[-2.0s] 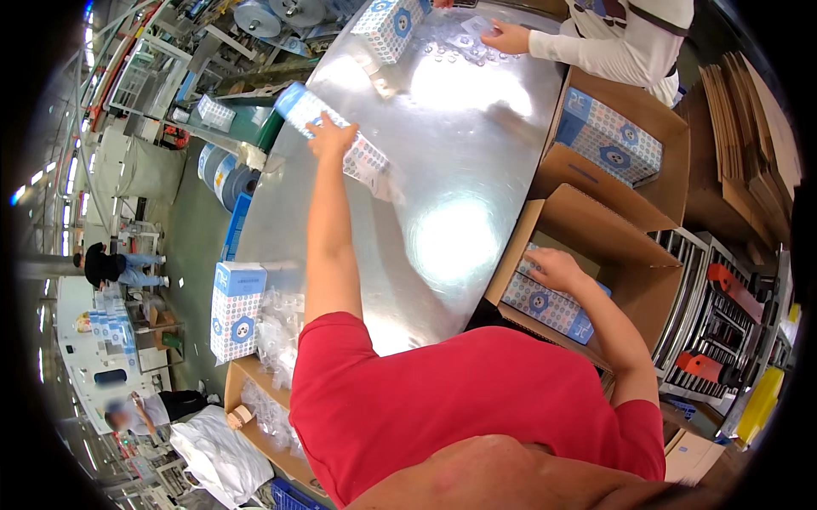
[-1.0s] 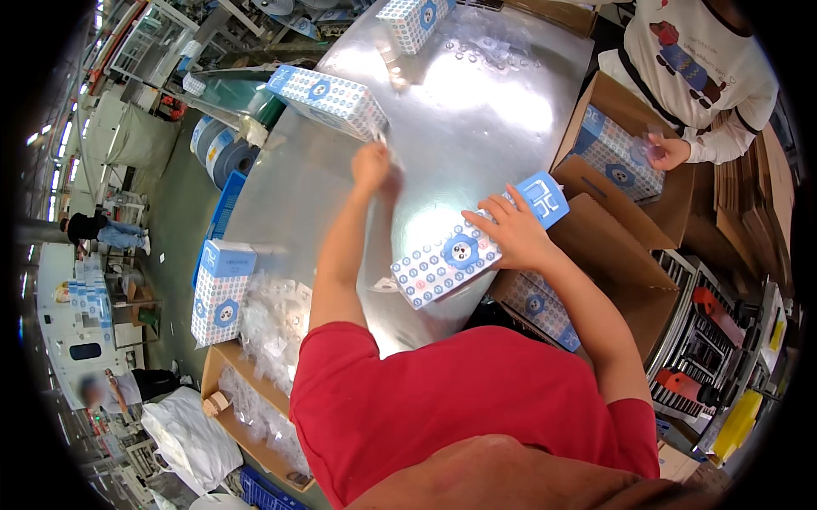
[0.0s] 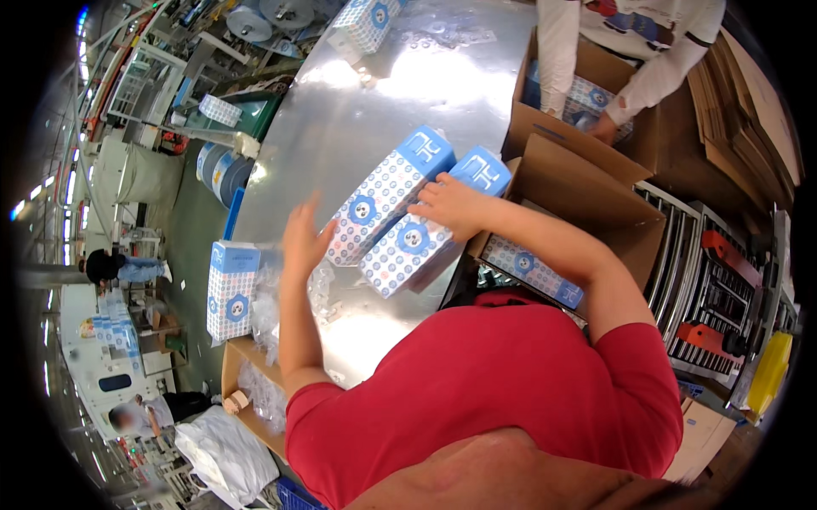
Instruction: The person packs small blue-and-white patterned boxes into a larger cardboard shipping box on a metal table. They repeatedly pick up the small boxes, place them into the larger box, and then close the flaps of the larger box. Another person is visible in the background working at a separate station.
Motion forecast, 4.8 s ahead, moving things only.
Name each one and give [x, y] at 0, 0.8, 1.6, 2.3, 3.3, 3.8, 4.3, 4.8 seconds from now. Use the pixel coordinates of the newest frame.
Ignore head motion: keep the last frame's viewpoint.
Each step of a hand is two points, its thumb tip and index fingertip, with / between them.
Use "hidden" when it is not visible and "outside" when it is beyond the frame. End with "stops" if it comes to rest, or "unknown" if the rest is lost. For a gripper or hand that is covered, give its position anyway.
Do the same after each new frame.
blue-and-white patterned pack: [431, 224] [671, 262] [538, 237] [546, 228] stops
blue-and-white patterned pack: [387, 195] [535, 284] stops
bunch of clear plastic hooks: hidden hidden hidden [381, 251] [392, 256] [409, 245] [524, 225] [540, 227]
left hand: [334, 225]/[318, 193] [551, 305]/[577, 280] [356, 277]/[341, 265] [358, 260]/[347, 248] [392, 276]/[392, 266] [382, 276]/[380, 263] [380, 276]/[376, 261] [384, 266]/[376, 251]
right hand: [455, 229]/[412, 208] [687, 302]/[676, 281] [561, 239]/[545, 213] [425, 247]/[407, 232] [405, 266]/[394, 247] [416, 245]/[411, 246] [523, 233]/[514, 225] [574, 264]/[573, 250]

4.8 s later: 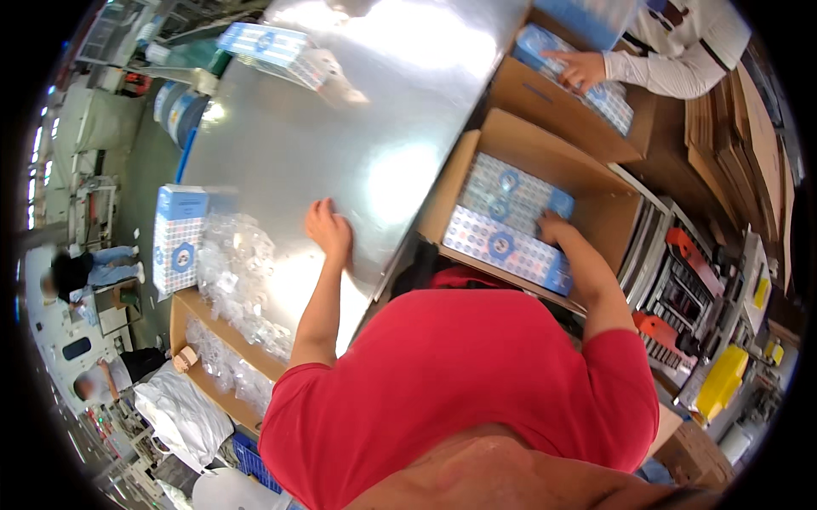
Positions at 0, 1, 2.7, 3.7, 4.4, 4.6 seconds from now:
blue-and-white patterned pack: [272, 54] [403, 147] [698, 251] [542, 218] [592, 243] [592, 243]
blue-and-white patterned pack: hidden [162, 51] [500, 103] [578, 186] [596, 204] [596, 204]
cardboard shipping box: [530, 214] [530, 214] [530, 214] [530, 214] [530, 213] [545, 226]
left hand: [335, 212]/[327, 195] [393, 213]/[406, 177] [395, 120]/[404, 70] [510, 182]/[524, 154] [482, 145]/[475, 125] [498, 155]/[496, 143]
right hand: [534, 234]/[535, 220] [420, 176]/[375, 137] [674, 282]/[670, 234] [521, 196]/[529, 164] [626, 242]/[659, 235] [581, 261]/[617, 240]

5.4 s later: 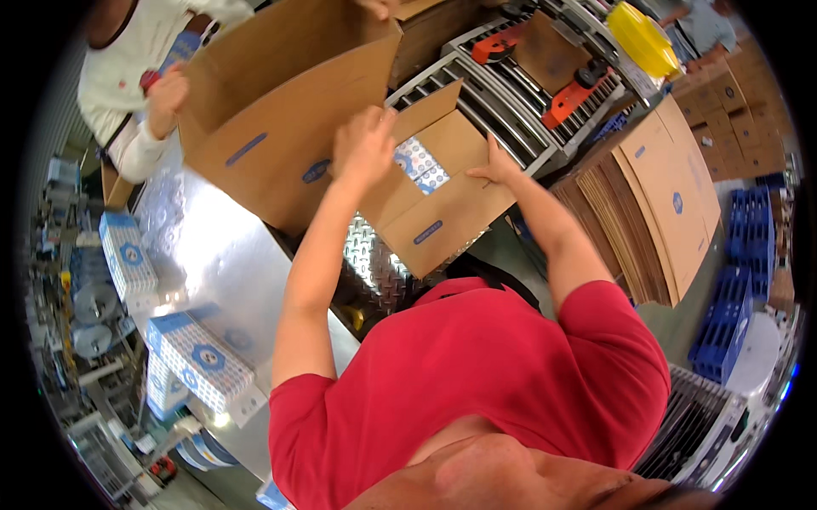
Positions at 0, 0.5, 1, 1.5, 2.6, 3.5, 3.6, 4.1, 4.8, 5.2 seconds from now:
cardboard shipping box: [428, 185] [431, 181] [515, 59] [539, 52] hidden hidden hidden hidden hidden hidden
cardboard shipping box: [666, 191] [666, 191] [666, 191] [665, 180] [582, 200] [455, 192] [427, 210] [375, 243] [453, 168] [413, 209]
left hand: [387, 150]/[382, 130] [382, 225]/[353, 230] [483, 72]/[449, 71] [481, 233]/[478, 240] [486, 184]/[490, 179] [297, 299]/[284, 306] [252, 307]/[248, 310] [342, 352]/[314, 299] [375, 257]/[370, 243] [511, 217]/[486, 189]
right hand: [467, 174]/[483, 126] [454, 146]/[468, 133] [508, 72]/[513, 56] [620, 198]/[637, 179] [540, 260]/[557, 236] [496, 192]/[501, 178] [497, 211]/[498, 195] [355, 255]/[330, 255] [517, 113]/[497, 126] [485, 159]/[464, 132]

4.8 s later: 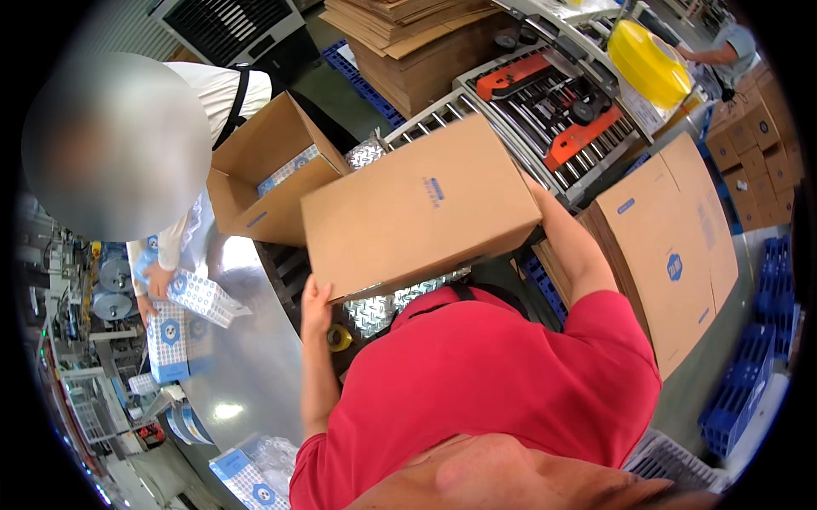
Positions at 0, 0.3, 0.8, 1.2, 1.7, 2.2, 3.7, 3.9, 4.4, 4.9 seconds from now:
cardboard shipping box: [419, 210] [345, 250] [387, 247] [347, 260] [327, 266] stops
blue-and-white patterned pack: hidden [188, 338] [188, 338] [188, 338] [216, 328] [239, 355] [321, 272] [366, 274] hidden hidden
blue-and-white patterned pack: hidden [145, 376] [145, 376] [145, 376] [145, 376] [163, 364] [378, 300] [353, 304] stops
blue-and-white patterned pack: hidden hidden hidden hidden [162, 348] [162, 348] [162, 348] [162, 348] [173, 344] [219, 358]
blue-and-white patterned pack: hidden hidden hidden hidden hidden hidden [121, 381] [121, 381] [121, 381] [141, 364]
left hand: [328, 285]/[330, 272] [446, 270]/[429, 237] [353, 305]/[346, 300] [265, 309]/[259, 303] [249, 335]/[246, 304] [195, 349]/[191, 346] [376, 322]/[372, 311] [308, 307]/[308, 297] [199, 338]/[178, 337] [164, 340]/[152, 349]
right hand: [502, 156]/[485, 168] [428, 207]/[421, 176] [438, 202]/[428, 183] [379, 236]/[376, 211] [290, 260]/[265, 244] [267, 336]/[239, 346] [355, 267]/[303, 265] [391, 272]/[357, 264] [271, 309]/[246, 307] [269, 333]/[234, 340]

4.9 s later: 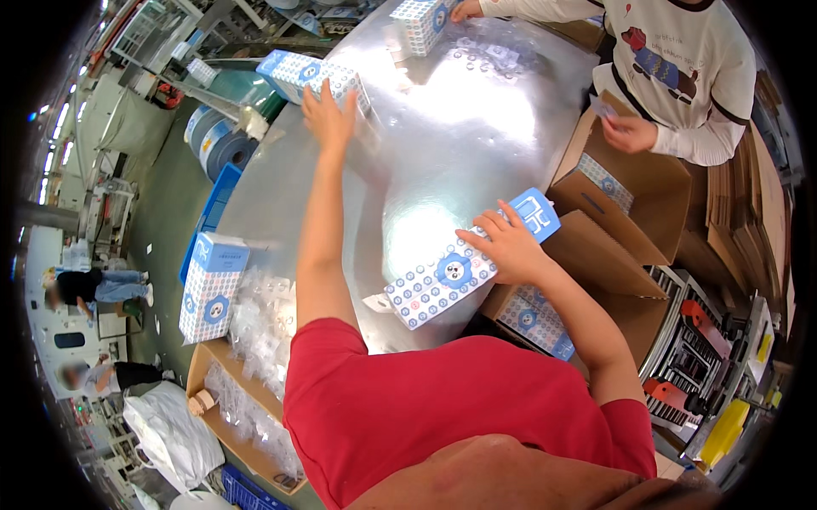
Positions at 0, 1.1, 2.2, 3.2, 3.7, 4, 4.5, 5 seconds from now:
blue-and-white patterned pack: [470, 261] [662, 295] [549, 282] [564, 290] stops
blue-and-white patterned pack: [313, 83] [527, 227] [537, 338] stops
bunch of clear plastic hooks: hidden hidden [428, 286] [428, 290] [424, 284] [422, 296] [434, 301] [546, 281]
left hand: [355, 95]/[325, 79] [462, 233]/[489, 188] [433, 297]/[427, 279] [385, 309]/[385, 294] [381, 274]/[379, 256] [382, 282]/[377, 261] unknown
right hand: [488, 272]/[460, 233] [655, 357]/[676, 313] [566, 297]/[555, 265] [435, 305]/[408, 259] [428, 306]/[411, 270] [427, 307]/[418, 291] [436, 305]/[434, 293] [541, 266]/[550, 264]

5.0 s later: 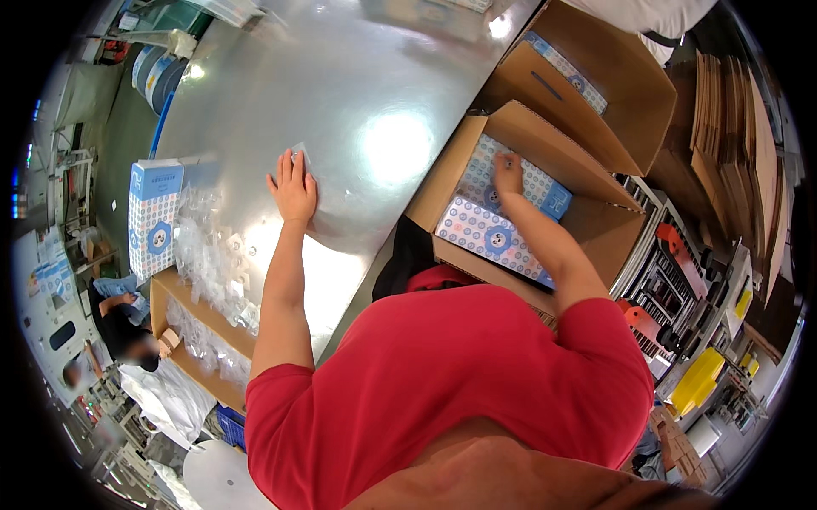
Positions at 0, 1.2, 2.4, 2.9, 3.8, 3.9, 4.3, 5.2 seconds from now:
blue-and-white patterned pack: hidden [162, 7] [162, 7] [274, 12] [386, 132] [386, 128] [399, 133] [666, 304]
blue-and-white patterned pack: hidden hidden outside outside outside outside [327, 69] [643, 309]
bunch of clear plastic hooks: [500, 172] [465, 180] [477, 169] [487, 177] hidden hidden hidden hidden
clear plastic hook: [299, 153] [298, 152] [283, 201] [283, 201] [283, 201] [283, 201] [283, 201] hidden
left hand: [307, 176]/[300, 153] [304, 174]/[298, 152] [279, 131]/[263, 110] [277, 2]/[236, 3] outside outside [312, 98]/[319, 80] [529, 202]/[564, 183]
right hand: [495, 155]/[506, 155] [462, 182]/[458, 172] [493, 181]/[479, 157] [541, 219]/[544, 201] [424, 165]/[388, 108] [423, 165]/[391, 109] [426, 154]/[378, 108] [653, 311]/[649, 277]

